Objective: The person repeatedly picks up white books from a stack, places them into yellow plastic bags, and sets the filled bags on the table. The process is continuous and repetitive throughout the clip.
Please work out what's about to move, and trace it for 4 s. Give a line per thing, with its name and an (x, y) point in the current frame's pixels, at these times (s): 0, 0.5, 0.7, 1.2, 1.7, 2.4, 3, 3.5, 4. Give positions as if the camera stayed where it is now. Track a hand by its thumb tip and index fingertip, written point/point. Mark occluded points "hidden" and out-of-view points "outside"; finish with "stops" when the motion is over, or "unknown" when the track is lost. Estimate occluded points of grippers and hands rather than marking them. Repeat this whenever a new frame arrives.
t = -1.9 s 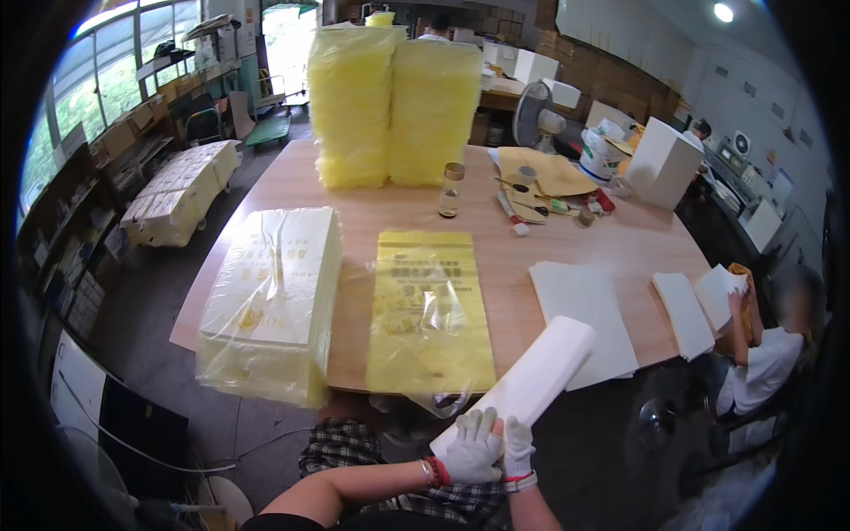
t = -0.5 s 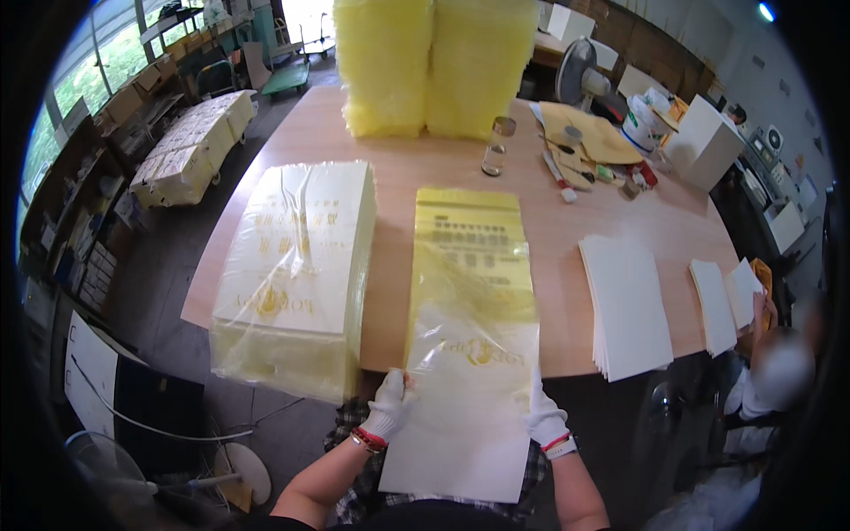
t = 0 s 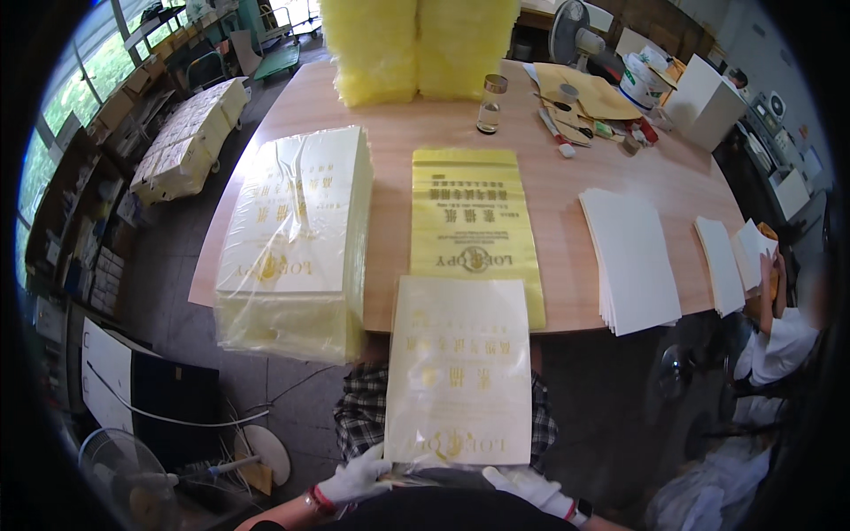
white paper booklet: (460, 369) (465, 309) (411, 264) (291, 209) stops
yellow plastic bag: (460, 374) (465, 321) (411, 276) (289, 232) stops
white paper booklet: (632, 259) (632, 259) (632, 259) (632, 259) (632, 259) (632, 259) (632, 259) (635, 259) (574, 342)
yellow plastic bag: (471, 228) (471, 228) (471, 228) (471, 228) (469, 227) (477, 227) (480, 241) (475, 246) (475, 246)
left hand: (399, 473)/(403, 456) (424, 392)/(425, 389) (364, 380)/(361, 390) (241, 347)/(245, 346) (478, 309)/(473, 302) (451, 232)/(457, 231) (460, 289)/(464, 258) (551, 367)/(553, 362) (531, 383)/(528, 356)
right hand: (492, 470)/(487, 446) (542, 373)/(530, 364) (476, 327)/(467, 312) (360, 356)/(348, 355) (489, 379)/(484, 373) (517, 299)/(535, 292) (528, 343)/(530, 331) (618, 314)/(626, 305) (612, 363)/(600, 355)

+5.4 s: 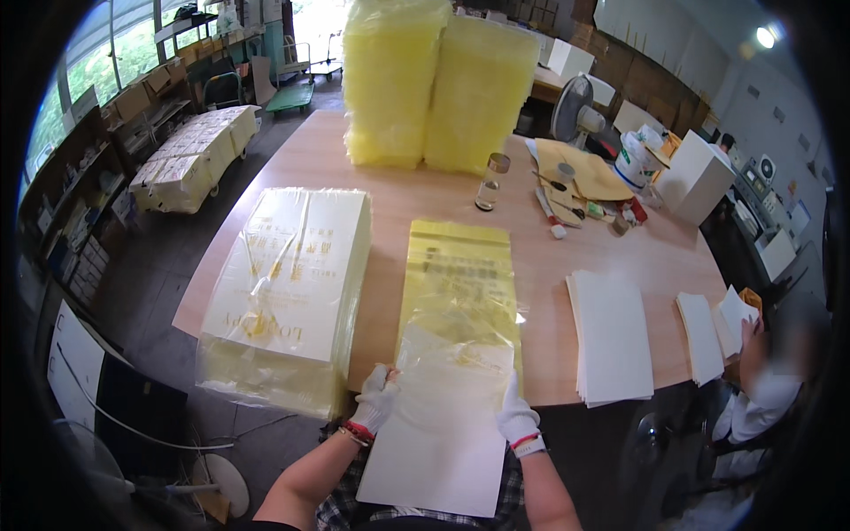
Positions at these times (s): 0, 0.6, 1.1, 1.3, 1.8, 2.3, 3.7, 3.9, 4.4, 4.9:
white paper booklet: (441, 425) (441, 433) (453, 382) (450, 391) (279, 265) stops
yellow plastic bag: (458, 345) (440, 437) (452, 391) (449, 397) (275, 285) stops
white paper booklet: (612, 335) (612, 335) (612, 335) (612, 335) (612, 335) (612, 335) (612, 335) (616, 338) (615, 338) (547, 403)
yellow plastic bag: hidden (473, 303) (473, 303) (473, 303) (473, 303) (465, 312) (464, 314) (473, 326) (466, 323) (466, 323)
left hand: (393, 375)/(392, 374) (371, 514)/(379, 495) (388, 457)/(389, 458) (398, 452)/(400, 456) (201, 350)/(208, 353) (458, 392)/(455, 385) (457, 355)/(462, 323) (443, 363)/(454, 341) (536, 442)/(538, 429) (512, 452)/(509, 419)
right hand: (502, 410)/(519, 373) (478, 523)/(482, 502) (519, 466)/(519, 449) (479, 432)/(468, 423) (318, 389)/(316, 385) (461, 447)/(457, 441) (460, 405)/(463, 390) (571, 399)/(600, 373) (598, 379)/(600, 378) (562, 435)/(542, 425)

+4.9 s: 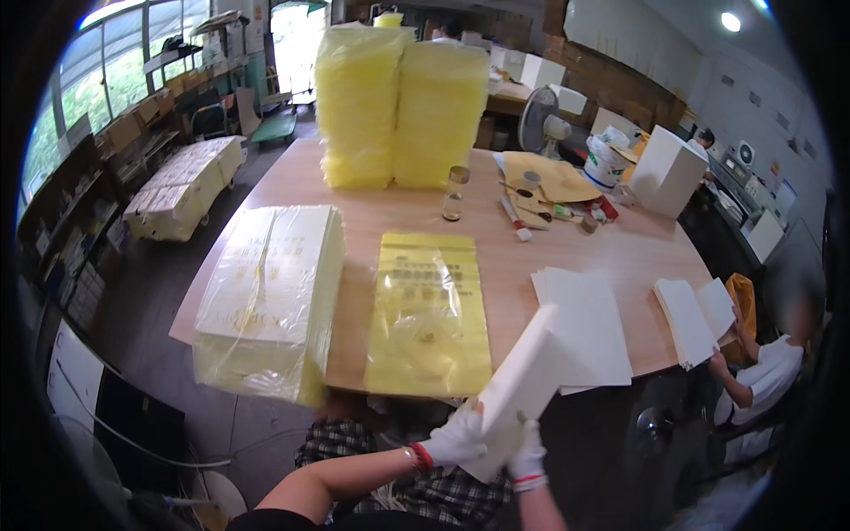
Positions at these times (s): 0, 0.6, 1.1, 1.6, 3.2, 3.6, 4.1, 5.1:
white paper booklet: (515, 392) (477, 409) (411, 398) (403, 421) (264, 274) stops
yellow plastic bag: (425, 319) (419, 323) (415, 322) (414, 367) (261, 291) stops
left hand: (483, 441)/(478, 409) (459, 380)/(460, 358) (394, 381)/(399, 367) (351, 422)/(346, 416) (282, 422)/(287, 424) (427, 372)/(420, 370) (400, 323)/(402, 323) (403, 367)/(404, 343)
right hand: (533, 422)/(515, 415) (490, 428)/(494, 411) (469, 381)/(483, 354) (465, 449)/(472, 411) (363, 427)/(359, 424) (445, 433)/(440, 431) (446, 369)/(447, 372) (550, 379)/(573, 354)

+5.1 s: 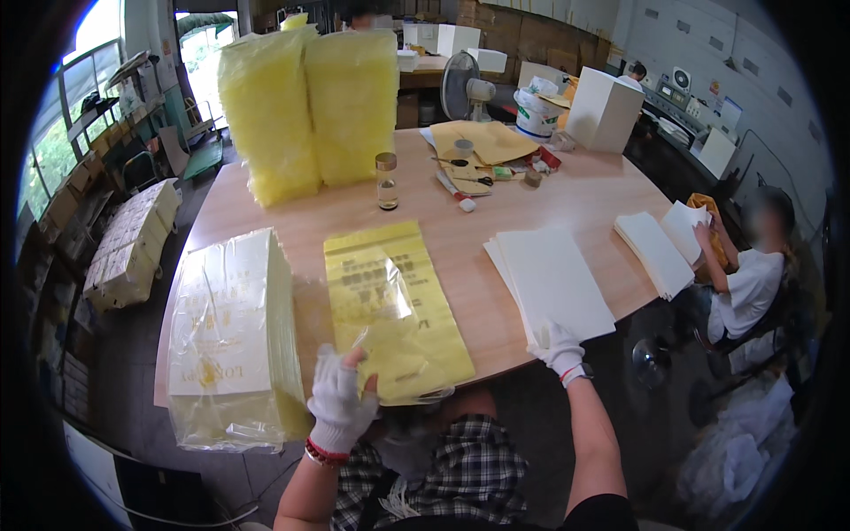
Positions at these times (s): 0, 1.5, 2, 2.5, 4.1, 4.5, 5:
white paper booklet: (551, 285) (445, 394) (410, 416) (407, 427) (218, 319) stops
yellow plastic bag: (388, 319) (404, 343) (392, 334) (405, 415) (220, 337) stops
yellow plastic bag: hidden hidden hidden (353, 304) (353, 304) (381, 306) (385, 310)
left hand: (376, 380)/(367, 357) (485, 423)/(486, 395) (350, 383)/(349, 373) (370, 491)/(364, 486) (322, 453)/(322, 452) (407, 371)/(400, 372) (358, 318)/(362, 317)
right hand: (533, 347)/(551, 317) (470, 419)/(469, 406) (466, 386)/(468, 350) (489, 482)/(478, 452) (373, 448)/(369, 446) (439, 430)/(432, 428) (434, 372)/(445, 365)

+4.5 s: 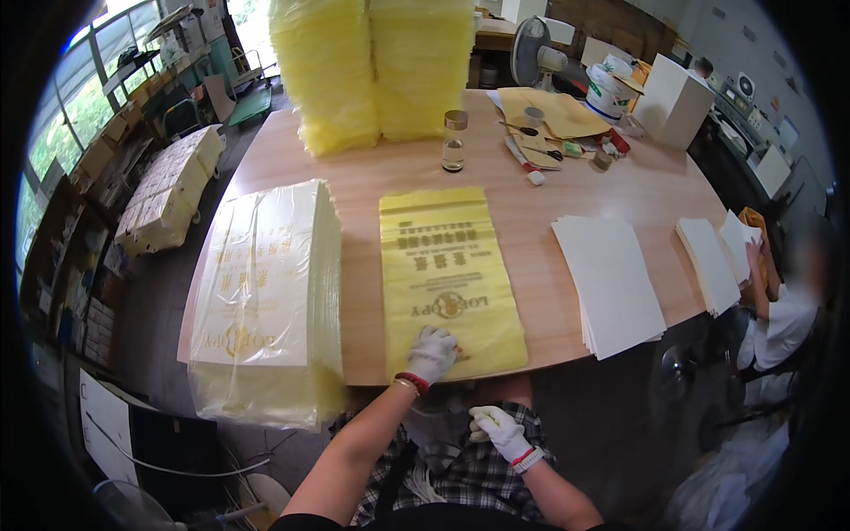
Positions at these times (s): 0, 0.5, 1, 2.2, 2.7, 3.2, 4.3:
white paper booklet: (610, 283) (610, 283) (610, 283) (554, 371) (544, 345) (469, 380) (453, 385)
yellow plastic bag: (448, 281) (450, 285) (444, 279) (448, 295) (438, 300) (458, 311) (454, 388)
left hand: (457, 350)/(450, 349) (415, 287)/(420, 287) (450, 315)/(452, 287) (513, 420)/(513, 387) (437, 313)/(420, 281) (492, 400)/(499, 373) (390, 469)/(394, 457)
right hand: (480, 416)/(472, 412) (487, 355)/(499, 348) (438, 363)/(443, 341) (585, 388)/(569, 388) (539, 418)/(547, 399) (522, 374)/(540, 354) (508, 476)/(508, 458)

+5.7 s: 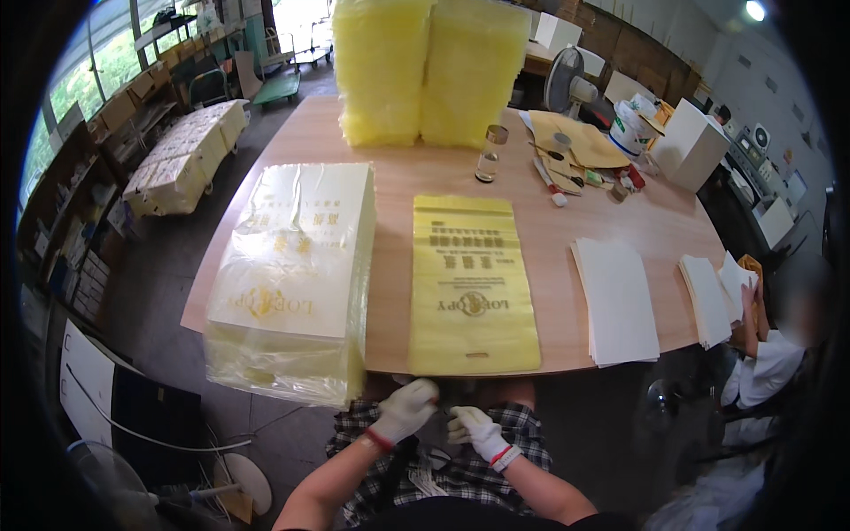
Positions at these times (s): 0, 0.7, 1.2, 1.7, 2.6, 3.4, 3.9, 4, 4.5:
white paper booklet: (618, 300) (618, 300) (618, 300) (621, 301) (555, 377) (564, 353) (489, 346) (477, 347) (464, 409)
yellow plastic bag: (471, 281) (486, 272) (485, 271) (502, 286) (473, 291) (470, 299) (468, 266) (474, 270) (467, 327)
left hand: (429, 402)/(430, 395) (470, 329)/(467, 331) (491, 291)/(494, 275) (462, 335)/(466, 302) (515, 411)/(519, 388) (492, 314)/(499, 314) (523, 356)/(527, 337) (497, 358)/(506, 338) (409, 387)/(405, 377)
right hand: (459, 411)/(451, 413) (485, 337)/(482, 341) (460, 328)/(474, 310) (581, 364)/(604, 334) (574, 400)/(569, 396) (572, 417)/(575, 399) (529, 353)/(549, 335) (529, 336)/(549, 315) (520, 402)/(535, 366)

